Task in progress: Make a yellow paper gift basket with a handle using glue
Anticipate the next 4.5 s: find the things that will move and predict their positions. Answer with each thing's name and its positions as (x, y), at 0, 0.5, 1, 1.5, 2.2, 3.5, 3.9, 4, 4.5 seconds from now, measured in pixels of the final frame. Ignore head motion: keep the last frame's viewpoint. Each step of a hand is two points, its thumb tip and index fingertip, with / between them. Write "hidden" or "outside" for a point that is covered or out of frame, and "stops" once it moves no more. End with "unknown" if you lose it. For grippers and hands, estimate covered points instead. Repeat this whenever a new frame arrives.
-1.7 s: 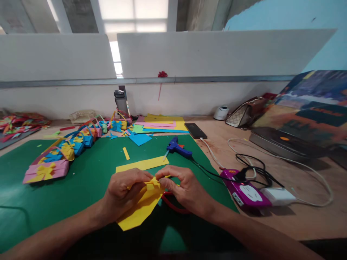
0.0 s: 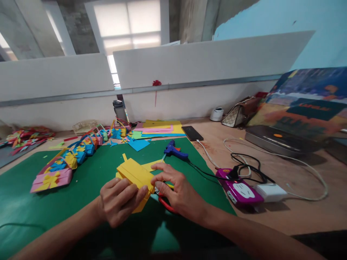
yellow folded paper basket: (136, 179) (136, 180) (136, 180) (138, 178) (139, 205) (140, 206) (139, 207) (139, 208) (139, 210)
left hand: (139, 192)/(145, 189) (142, 192)/(146, 190) (141, 195)/(146, 191) (142, 199)/(148, 194) (140, 180)/(146, 184) (142, 184)/(145, 188) (142, 185)/(145, 189) stops
right hand: (155, 181)/(150, 187) (155, 183)/(148, 186) (155, 182)/(150, 184) (154, 177)/(159, 182) (156, 178)/(158, 185) (157, 185)/(154, 191) stops

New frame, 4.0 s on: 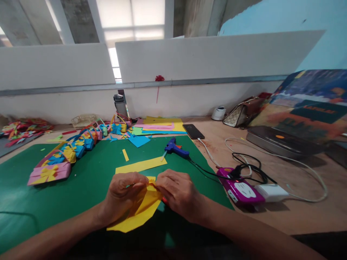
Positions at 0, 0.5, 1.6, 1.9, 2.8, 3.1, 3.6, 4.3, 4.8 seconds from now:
yellow folded paper basket: (141, 205) (141, 207) (144, 208) (144, 208) (146, 210) (148, 208) (148, 203) (146, 207) (147, 206)
left hand: (144, 182)/(147, 186) (143, 183)/(148, 187) (145, 193)/(152, 186) (143, 198)/(151, 187) (145, 198)/(154, 188) (144, 204)/(154, 192) (144, 202)/(151, 193) (144, 202)/(151, 194) (144, 201)/(147, 199)
right hand: (160, 186)/(155, 190) (158, 184)/(156, 191) (163, 189)/(155, 183) (164, 192)/(155, 186) (165, 193)/(155, 185) (164, 195)/(154, 186) (163, 188)/(156, 180) (162, 191)/(153, 191) (163, 188)/(156, 189)

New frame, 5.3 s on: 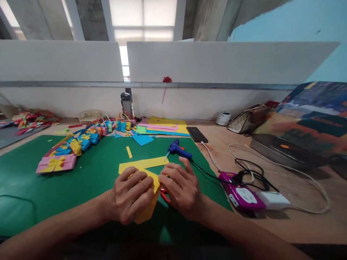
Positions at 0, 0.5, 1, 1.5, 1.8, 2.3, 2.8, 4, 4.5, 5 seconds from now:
yellow folded paper basket: (151, 198) (150, 206) (152, 193) (154, 170) (154, 170) (159, 172) (157, 174) (152, 181) (155, 190) (157, 192)
left hand: (150, 195)/(153, 193) (151, 192)/(157, 189) (127, 164)/(137, 152) (132, 165)/(141, 165) (133, 166)/(141, 168) (135, 176)/(142, 170) (135, 173)/(144, 180) (151, 170)/(156, 168) (159, 173)/(160, 177) (158, 176)/(157, 180)
right hand: (165, 180)/(158, 178) (166, 186)/(158, 183) (183, 177)/(174, 176) (171, 161)/(170, 164) (170, 162)/(169, 165) (165, 166)/(166, 168) (163, 167)/(166, 169) (172, 175)/(166, 178) (171, 175)/(165, 177) (171, 176)/(164, 175)

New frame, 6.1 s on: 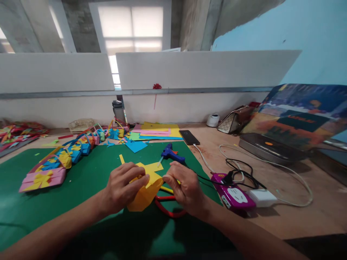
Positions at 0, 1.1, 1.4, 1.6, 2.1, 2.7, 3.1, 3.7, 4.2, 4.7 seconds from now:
yellow folded paper basket: (147, 189) (145, 195) (146, 197) (146, 193) (147, 198) (145, 188) (146, 186) (145, 177) (149, 181) (153, 180)
left hand: (142, 181)/(149, 179) (142, 184)/(149, 180) (144, 186)/(151, 182) (142, 178)/(147, 178) (145, 182)/(150, 182) (139, 174)/(145, 174) (138, 171)/(146, 174) (137, 172)/(144, 176) (139, 179)/(145, 181) (148, 178)/(148, 172)
right hand: (165, 173)/(170, 187) (158, 184)/(153, 186) (160, 184)/(156, 192) (161, 183)/(160, 188) (159, 184)/(154, 189) (172, 172)/(171, 182) (166, 166)/(170, 172) (162, 168)/(168, 178) (161, 161)/(159, 164) (161, 167)/(163, 169)

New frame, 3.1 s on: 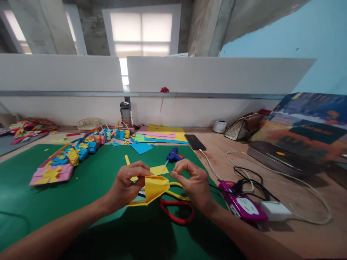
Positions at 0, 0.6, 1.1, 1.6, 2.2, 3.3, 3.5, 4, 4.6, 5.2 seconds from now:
yellow folded paper basket: (153, 189) (153, 180) (156, 184) (160, 184) (157, 181) (157, 176) (153, 173) (150, 173) (155, 181) (155, 176)
left hand: (146, 174)/(154, 178) (145, 175)/(152, 179) (148, 182)/(153, 184) (156, 182)/(155, 175) (153, 182)/(150, 186) (154, 183)/(154, 189) (152, 179)/(151, 184) (148, 176)/(147, 179) (152, 180)/(152, 181) (152, 179)/(152, 185)
right hand: (174, 170)/(178, 178) (170, 172)/(176, 183) (168, 165)/(166, 168) (169, 171)/(171, 174) (173, 170)/(170, 169) (179, 175)/(178, 182) (187, 161)/(190, 174) (185, 156)/(186, 164) (172, 167)/(170, 174) (167, 178)/(165, 166)

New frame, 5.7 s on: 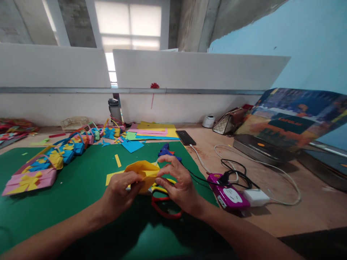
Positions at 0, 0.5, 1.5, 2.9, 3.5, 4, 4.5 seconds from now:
yellow folded paper basket: (144, 176) (144, 177) (136, 172) (134, 175) stops
blue hot glue gun: (168, 152) (168, 152) (168, 152) (172, 162) (162, 173) (163, 176) (162, 177)
left hand: (143, 179)/(144, 183) (139, 176)/(138, 166) (129, 167)/(132, 168) (130, 161)/(129, 174) (129, 163)/(137, 172) (130, 164)/(140, 169) (131, 165)/(140, 171)
right hand: (156, 177)/(158, 179) (158, 175)/(161, 180) (161, 170)/(161, 170) (164, 175)/(160, 163) (158, 182)/(152, 169) (158, 184)/(152, 170) (159, 184)/(153, 171)

